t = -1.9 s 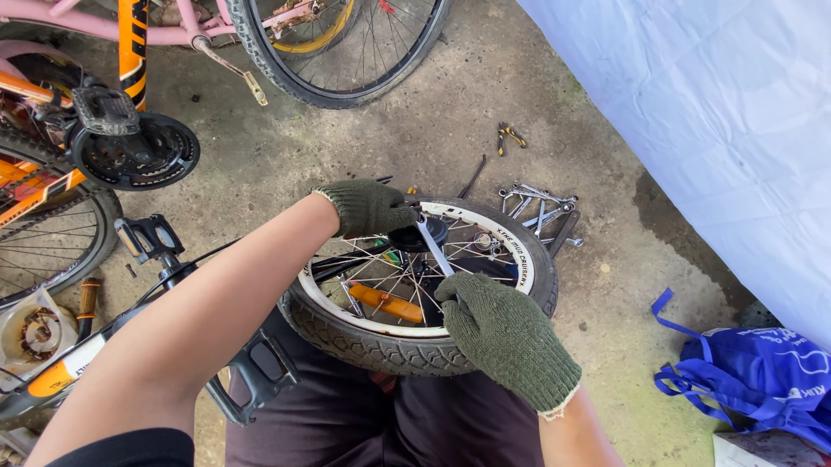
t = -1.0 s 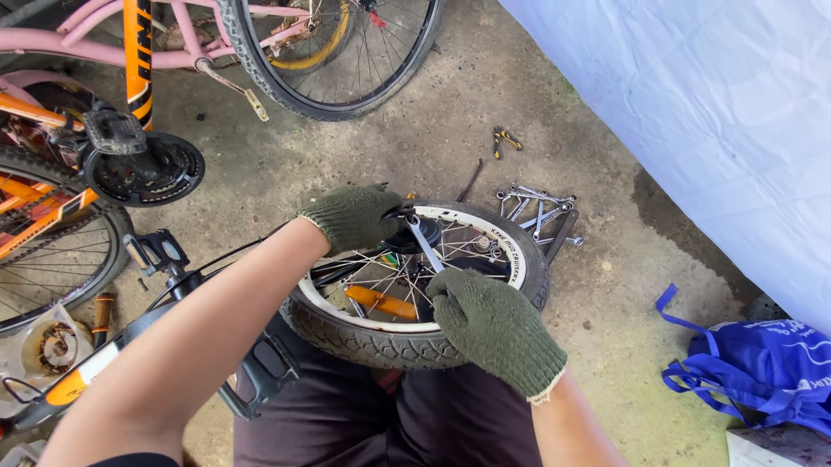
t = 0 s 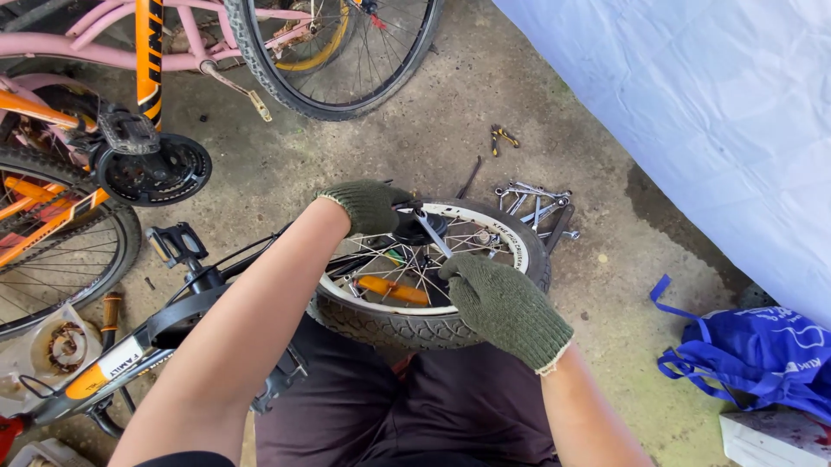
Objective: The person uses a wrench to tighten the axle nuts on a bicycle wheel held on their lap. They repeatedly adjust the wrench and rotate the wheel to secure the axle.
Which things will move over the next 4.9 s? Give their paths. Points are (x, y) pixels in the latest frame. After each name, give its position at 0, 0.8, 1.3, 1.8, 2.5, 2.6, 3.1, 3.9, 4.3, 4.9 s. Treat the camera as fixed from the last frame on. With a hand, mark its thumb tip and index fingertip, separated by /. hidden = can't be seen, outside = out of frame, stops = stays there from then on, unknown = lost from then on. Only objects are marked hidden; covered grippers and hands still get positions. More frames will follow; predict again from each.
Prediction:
silver combination wrench: (440, 243) (438, 237) (436, 236) (435, 229) (409, 239) (413, 240) (400, 241) (421, 233) (415, 256) (419, 219)
left hand: (393, 220)/(409, 205) (390, 223)/(407, 207) (398, 223)/(378, 215) (398, 219)/(381, 214) stops
right hand: (459, 285)/(449, 276) (442, 274)/(452, 249) (440, 272)/(450, 249) (443, 247)/(445, 228) (376, 280)/(388, 265) (378, 290)/(399, 278) (374, 288)/(369, 263) (432, 241)/(425, 216) (427, 257)/(416, 240) (402, 263)/(425, 249)

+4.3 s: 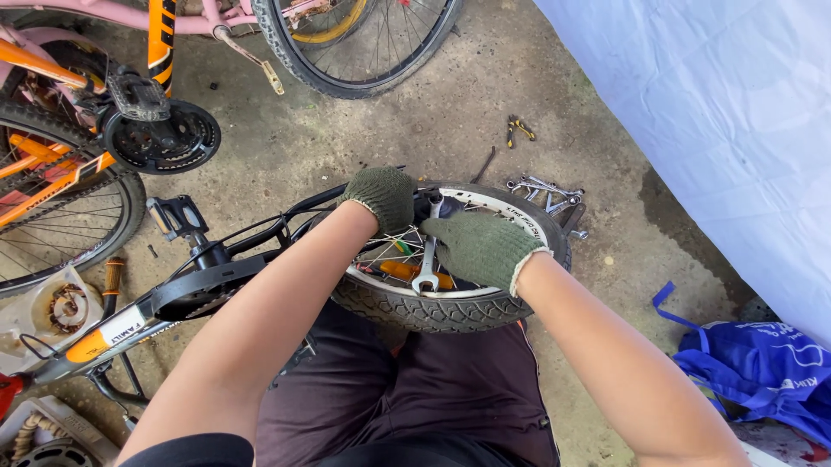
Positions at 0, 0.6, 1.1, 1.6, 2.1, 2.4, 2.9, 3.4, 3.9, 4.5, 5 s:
silver combination wrench: (430, 246) (436, 209) (459, 206) (470, 199) (470, 202) (472, 201) (477, 204) (473, 206) stops
right hand: (442, 249)/(432, 230) (416, 252)/(438, 240) (457, 212)/(461, 204) (481, 207)/(478, 199) (469, 206)/(473, 216) (470, 208)/(473, 200) (490, 215)/(478, 204) (478, 212)/(474, 207) (467, 215)/(481, 203) (467, 187)/(473, 204) (466, 214)/(476, 217)

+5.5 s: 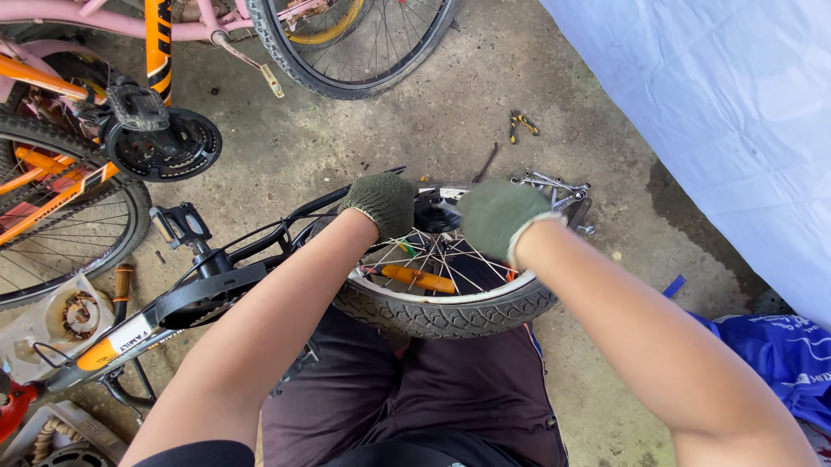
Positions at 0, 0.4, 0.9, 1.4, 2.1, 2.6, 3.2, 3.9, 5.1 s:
silver combination wrench: (454, 211) (458, 211) (455, 233) (415, 227) (440, 212) (473, 220) (468, 221) (470, 218) (482, 201)
left hand: (407, 204)/(398, 202) (408, 204)/(399, 201) (408, 208)/(399, 203) (406, 212)/(400, 203) (400, 205)/(391, 192) (409, 200)/(404, 188) (436, 223)/(431, 196) (420, 201)/(409, 192) (416, 197)/(404, 194)
right hand: (478, 230)/(496, 234) (454, 225)/(471, 219) (445, 249)/(451, 217) (359, 271)/(375, 250) (430, 284)/(434, 267) (495, 241)/(488, 229) (476, 245)/(488, 242) (480, 245)/(485, 255) (496, 207)/(497, 199)

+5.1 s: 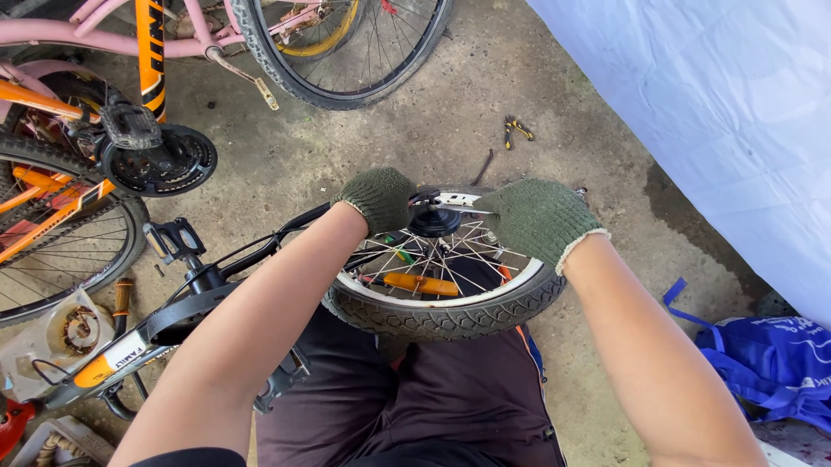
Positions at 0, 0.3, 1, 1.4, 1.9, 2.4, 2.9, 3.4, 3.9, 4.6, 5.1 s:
silver combination wrench: (473, 210) (467, 205) (460, 205) (450, 208) (442, 202) (467, 201) (434, 202) (430, 217) (421, 225) (413, 225) (412, 237)
right hand: (486, 216)/(488, 208) (473, 211)/(487, 211) (477, 204)/(478, 202) (465, 215)/(475, 209) (466, 199)/(477, 200) (475, 213)/(483, 209) (459, 217)/(466, 224) (437, 245)/(451, 240) (389, 270)/(396, 258) (373, 272)/(377, 268) (398, 250)/(394, 243)

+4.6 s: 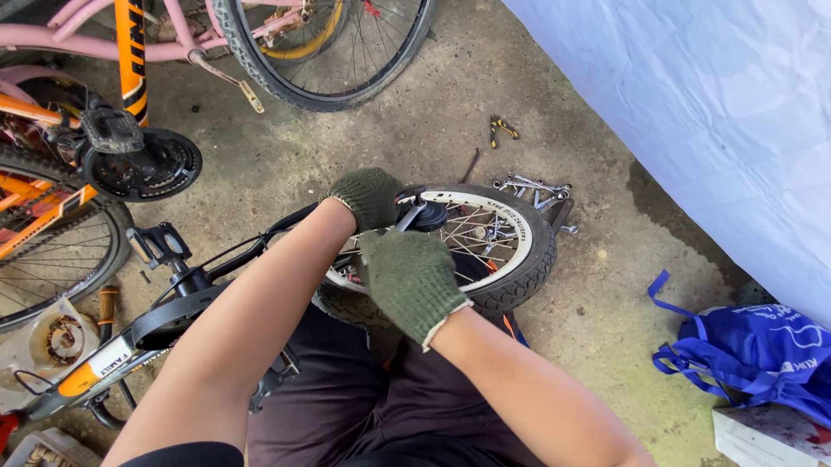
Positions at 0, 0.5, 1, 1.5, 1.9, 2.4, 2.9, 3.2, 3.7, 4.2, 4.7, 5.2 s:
silver combination wrench: (405, 222) (404, 234) (402, 245) (470, 210) (465, 195) (457, 192) (456, 209) stops
left hand: (395, 203)/(386, 203) (405, 207)/(393, 201) (398, 202)/(391, 203) (398, 208)/(390, 204) (398, 206)/(390, 204) (398, 203)/(390, 201) (395, 204)/(385, 205) (394, 203)/(385, 203) (401, 217)/(391, 198) (401, 209)/(402, 178) (399, 206)/(404, 177) (402, 212)/(401, 185)
right hand: (366, 270)/(370, 266) (390, 247)/(387, 240) (403, 235)/(399, 236) (508, 226)/(492, 208) (497, 194)/(487, 189) (490, 185)/(485, 179) (502, 217)/(484, 203) (492, 226)/(476, 210) (484, 223)/(473, 209) (481, 223)/(474, 210) (477, 220)/(475, 210) (473, 218)/(476, 210)

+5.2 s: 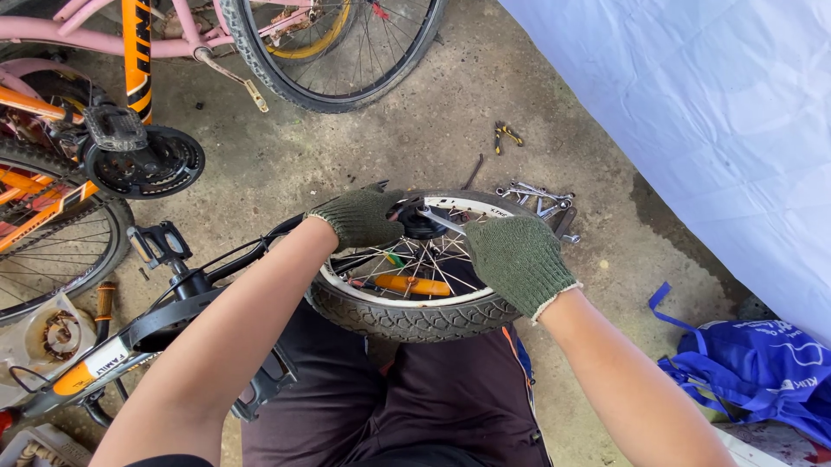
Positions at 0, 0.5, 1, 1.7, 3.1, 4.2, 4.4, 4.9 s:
silver combination wrench: (453, 227) (455, 227) (457, 230) (455, 231) (447, 235) (461, 219) (461, 220) (468, 218)
left hand: (403, 227)/(403, 199) (404, 217)/(391, 217) (408, 216)/(392, 213) (404, 220)/(385, 205) (403, 212)/(387, 200) (404, 215)/(389, 203) stops
right hand: (476, 237)/(478, 228) (480, 238)/(482, 235) (483, 241)/(489, 240) (473, 249)/(469, 225) (468, 244)/(472, 239) (490, 229)/(482, 209) (482, 229)/(473, 209) (493, 225)/(483, 213)

